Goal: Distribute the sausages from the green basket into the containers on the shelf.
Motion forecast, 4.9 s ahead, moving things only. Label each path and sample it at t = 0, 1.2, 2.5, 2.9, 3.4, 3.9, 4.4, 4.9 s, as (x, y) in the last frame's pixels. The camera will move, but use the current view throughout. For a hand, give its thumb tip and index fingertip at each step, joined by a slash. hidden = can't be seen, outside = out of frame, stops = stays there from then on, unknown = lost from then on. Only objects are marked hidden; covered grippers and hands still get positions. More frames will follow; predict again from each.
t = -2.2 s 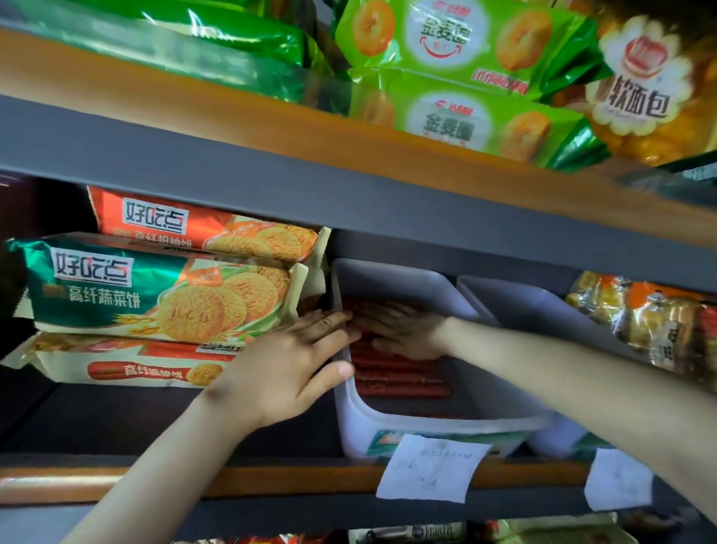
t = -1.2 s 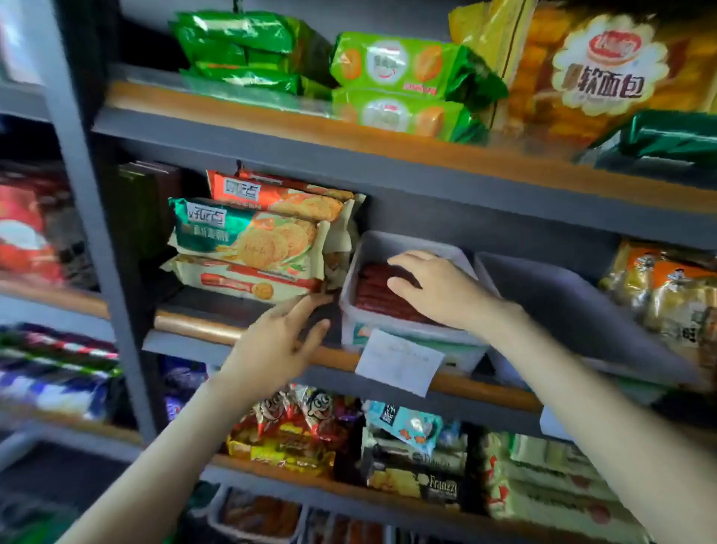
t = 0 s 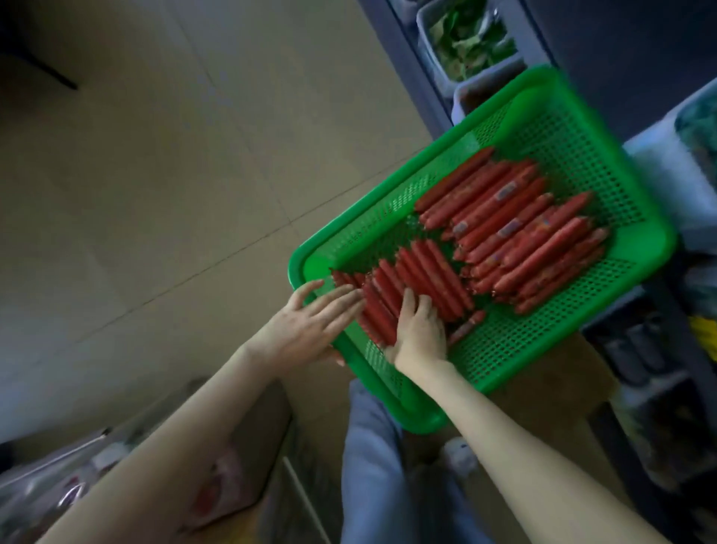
bunch of red sausages: (394, 305) (429, 336) hidden hidden hidden hidden hidden hidden
left hand: (350, 353)/(355, 297) (413, 355)/(388, 311) unknown
right hand: (385, 344)/(412, 283) (416, 372)/(413, 349) unknown

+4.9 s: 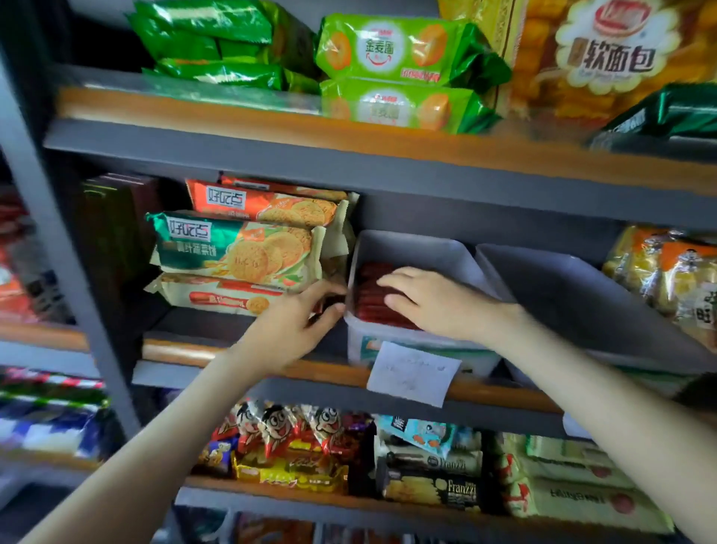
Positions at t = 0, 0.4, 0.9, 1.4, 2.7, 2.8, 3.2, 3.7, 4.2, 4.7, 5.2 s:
bunch of red sausages: hidden hidden outside outside outside outside (326, 511) (417, 282) (393, 308) (395, 312) (399, 313)
left hand: (345, 306)/(349, 292) outside outside outside outside outside (286, 519)/(291, 461) (368, 317)/(355, 294) (373, 309)/(366, 301) stops
right hand: (384, 289)/(371, 274) (245, 536)/(227, 500) outside outside outside outside (386, 490)/(358, 449) (427, 303)/(424, 279) (403, 322)/(390, 281) (402, 335)/(389, 293) (408, 305)/(397, 286)

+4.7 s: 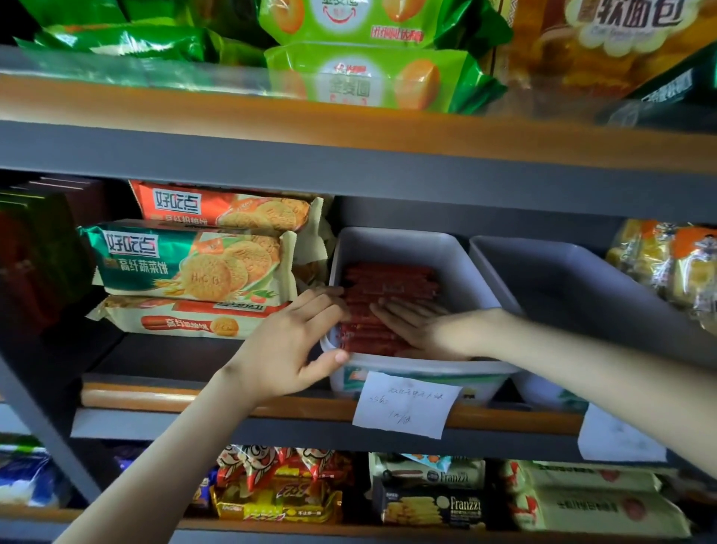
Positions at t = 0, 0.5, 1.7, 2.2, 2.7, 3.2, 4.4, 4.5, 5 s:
bunch of red sausages: (383, 325) (388, 323) (385, 320) (384, 317) (368, 326) hidden hidden hidden hidden
left hand: (353, 338)/(346, 321) (350, 337)/(346, 320) (350, 339)/(348, 322) (350, 342)/(344, 325) (341, 353)/(331, 330) outside outside outside outside
right hand: (393, 350)/(375, 302) (398, 313)/(384, 291) (387, 338)/(370, 304) (378, 328)/(369, 298) (375, 309)/(364, 289) outside outside outside outside

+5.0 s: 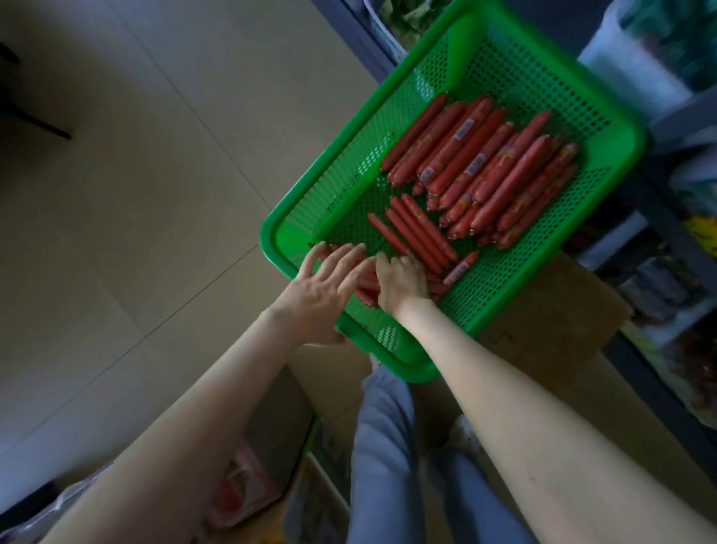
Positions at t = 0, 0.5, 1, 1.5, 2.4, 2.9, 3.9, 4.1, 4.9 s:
bunch of red sausages: (387, 286) outside hidden hidden hidden hidden hidden hidden hidden
left hand: (352, 327)/(370, 251) outside unknown
right hand: (385, 282)/(384, 256) outside unknown

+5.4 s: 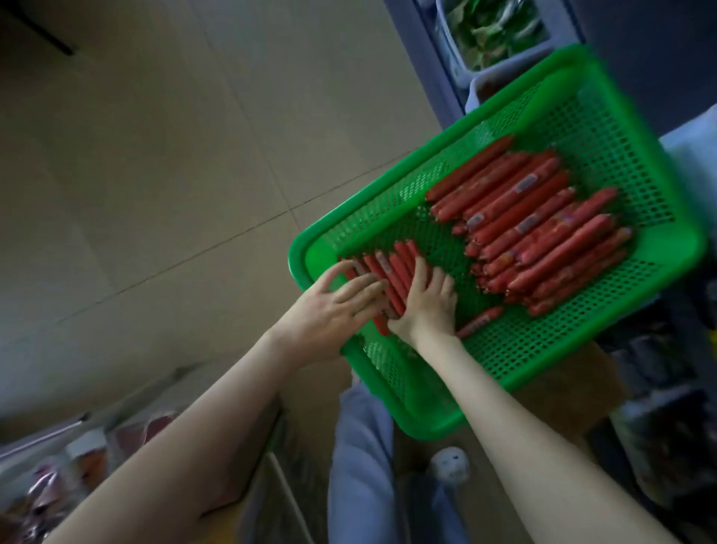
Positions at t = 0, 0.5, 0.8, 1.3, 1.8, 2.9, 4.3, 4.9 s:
bunch of red sausages: (401, 280) (459, 317) outside hidden hidden hidden hidden hidden
left hand: (344, 324)/(373, 296) (388, 368)/(441, 268) outside unknown
right hand: (388, 315)/(426, 255) (452, 328)/(470, 275) outside unknown

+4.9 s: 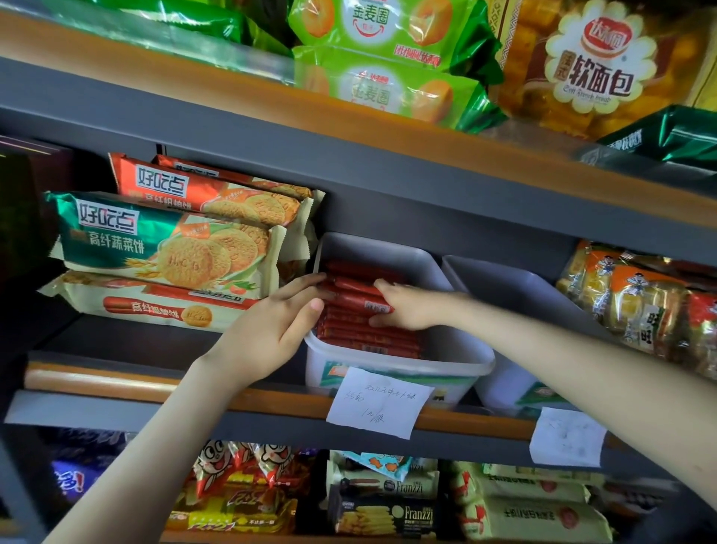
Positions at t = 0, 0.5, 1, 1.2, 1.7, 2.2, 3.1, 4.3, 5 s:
left hand: (318, 296)/(338, 295) (318, 298)/(337, 297) (318, 297)/(337, 297) (319, 298)/(338, 298) (320, 296)/(339, 301) (320, 297)/(339, 300) (320, 297)/(337, 300) outside outside
right hand: (369, 321)/(378, 298) (371, 320)/(365, 275) (351, 315)/(344, 277) (350, 322)/(344, 279) (363, 340)/(344, 296) (372, 314)/(362, 300) (375, 338)/(359, 294) outside outside

